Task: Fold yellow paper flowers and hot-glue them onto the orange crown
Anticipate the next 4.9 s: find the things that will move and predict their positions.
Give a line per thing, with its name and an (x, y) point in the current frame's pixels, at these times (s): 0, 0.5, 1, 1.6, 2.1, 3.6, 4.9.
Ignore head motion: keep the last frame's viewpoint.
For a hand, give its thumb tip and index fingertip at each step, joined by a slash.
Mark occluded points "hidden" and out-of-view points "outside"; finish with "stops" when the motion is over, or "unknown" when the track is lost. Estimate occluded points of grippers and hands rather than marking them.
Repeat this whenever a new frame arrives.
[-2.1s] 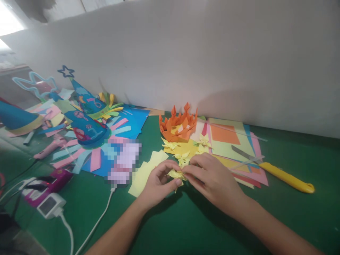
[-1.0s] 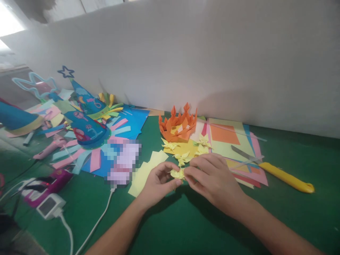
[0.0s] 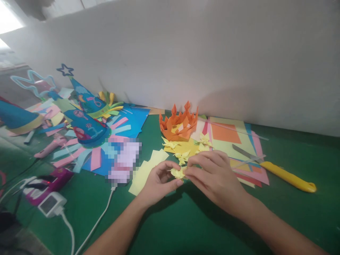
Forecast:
yellow paper flower: (178, 173) (180, 170) (179, 174) (194, 155) (187, 147) (192, 147) (192, 147)
yellow paper flower: (171, 145) (171, 145) (171, 145) (171, 145) (171, 145) (171, 145) (168, 161)
left hand: (181, 182)/(178, 171) (178, 177)/(175, 162) (176, 173)/(175, 163) (171, 169)/(174, 164) (169, 168)/(173, 163) (168, 167)/(172, 162) (174, 166)/(167, 158)
right hand: (189, 171)/(187, 176) (190, 170)/(190, 175) (191, 168)/(190, 174) (202, 150)/(203, 155) (195, 140)/(197, 144) (192, 136)/(188, 140) (181, 174)/(178, 177)

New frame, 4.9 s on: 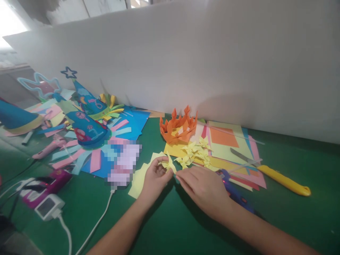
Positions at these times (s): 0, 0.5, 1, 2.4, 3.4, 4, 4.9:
blue hot glue gun: (227, 181) (220, 182) (222, 188) (210, 175) (212, 173) stops
yellow paper flower: (169, 164) (168, 162) (166, 161) (175, 171) stops
left hand: (174, 168)/(167, 161) (171, 167)/(165, 159) (170, 166)/(164, 159) (180, 177)/(175, 168) stops
right hand: (181, 176)/(178, 179) (226, 189)/(233, 183) (237, 204)/(225, 190) (209, 184)/(207, 193) (210, 182)/(210, 194) (210, 183)/(213, 199) (211, 183)/(210, 195)

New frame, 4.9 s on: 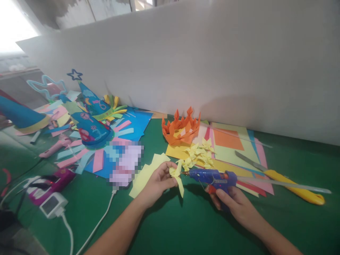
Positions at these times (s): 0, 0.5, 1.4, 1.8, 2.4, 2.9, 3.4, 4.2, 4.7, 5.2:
blue hot glue gun: (216, 179) (235, 170) (268, 164) (257, 175) (254, 177) stops
yellow paper flower: (176, 174) (172, 169) (172, 169) (175, 172) (181, 175) (180, 178) (179, 182) (180, 183) (181, 184) (181, 187)
left hand: (180, 181)/(177, 170) (174, 173)/(171, 164) (175, 174)/(171, 164) (177, 177)/(173, 166) (184, 181)/(179, 170) (185, 184)/(182, 176) (183, 186)/(182, 180) (181, 189)/(181, 181) (183, 191)/(184, 180) (180, 189)/(182, 187)
right hand: (214, 187)/(213, 200) (232, 180)/(232, 186) (270, 172)/(277, 181) (259, 183)/(266, 189) (191, 194)/(193, 185) (193, 183)/(187, 179) (190, 184)/(183, 181) (188, 185)/(186, 185) (189, 186)/(188, 188) (187, 185)/(189, 187)

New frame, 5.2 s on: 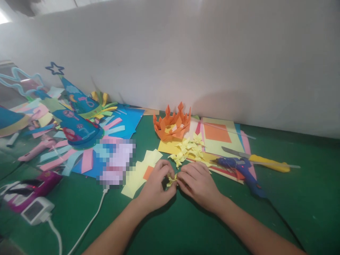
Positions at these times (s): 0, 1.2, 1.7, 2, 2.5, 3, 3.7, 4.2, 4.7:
yellow paper flower: (172, 181) (171, 178) (174, 175) (173, 175) (174, 184) (172, 193) (176, 197) (179, 182) (179, 184)
left hand: (171, 182)/(173, 180) (172, 180)/(174, 180) (174, 184)/(176, 170) (174, 180)/(172, 174) (170, 169)/(171, 170) (163, 160)/(160, 157) (157, 152)/(151, 148) (182, 172)/(180, 168) (162, 158)/(160, 156)
right hand: (178, 178)/(180, 180) (178, 176)/(179, 180) (180, 179)/(181, 181) (181, 175)/(180, 176) (182, 174)/(181, 180) (178, 183)/(179, 188) (179, 187)/(182, 189) (186, 172)/(181, 176) (184, 173)/(184, 180)

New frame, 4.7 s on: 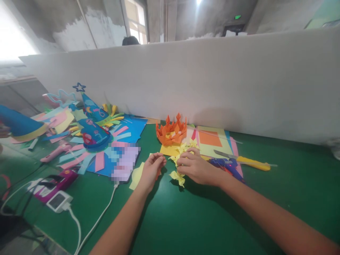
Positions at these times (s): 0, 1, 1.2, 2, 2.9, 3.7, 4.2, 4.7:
orange paper crown: (172, 132) (172, 132) (172, 132) (171, 131) (155, 141) (162, 143) (165, 143) (165, 145)
yellow paper flower: (178, 178) (180, 180) (180, 180) (180, 180) (180, 180) (179, 202) (189, 224) (189, 224)
yellow paper flower: (176, 160) (176, 160) (176, 160) (176, 160) (176, 160) (168, 182) (176, 204) (176, 204)
yellow paper flower: hidden (195, 167) (195, 167) (195, 167) (195, 167) (215, 215) (219, 220) (219, 220)
yellow paper flower: (192, 145) (192, 145) (192, 145) (192, 145) hidden (195, 173) (196, 177) (196, 177)
left hand: (165, 156)/(163, 156) (163, 157)/(162, 157) (163, 157)/(161, 157) (163, 156)/(160, 153) (150, 150)/(147, 145) (155, 152)/(153, 146) (159, 153)/(155, 146) (164, 156)/(163, 151)
right hand: (182, 168)/(182, 174) (184, 145)/(185, 149) (187, 145)/(184, 149) (166, 140)/(167, 137) (182, 148)/(181, 147) (170, 194)/(162, 181) (226, 170)/(228, 167) unknown

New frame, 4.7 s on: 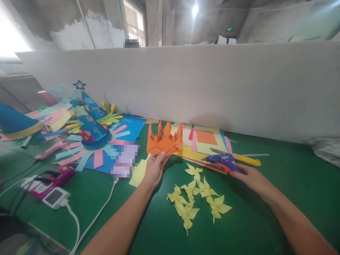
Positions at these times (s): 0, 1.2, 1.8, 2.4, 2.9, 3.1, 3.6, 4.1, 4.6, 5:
left hand: (164, 152)/(163, 147) (164, 152)/(163, 153) (164, 151)/(163, 153) (164, 151)/(163, 153) (166, 152)/(165, 153) (167, 152)/(166, 152) (166, 152)/(165, 153) (165, 151)/(164, 153) stops

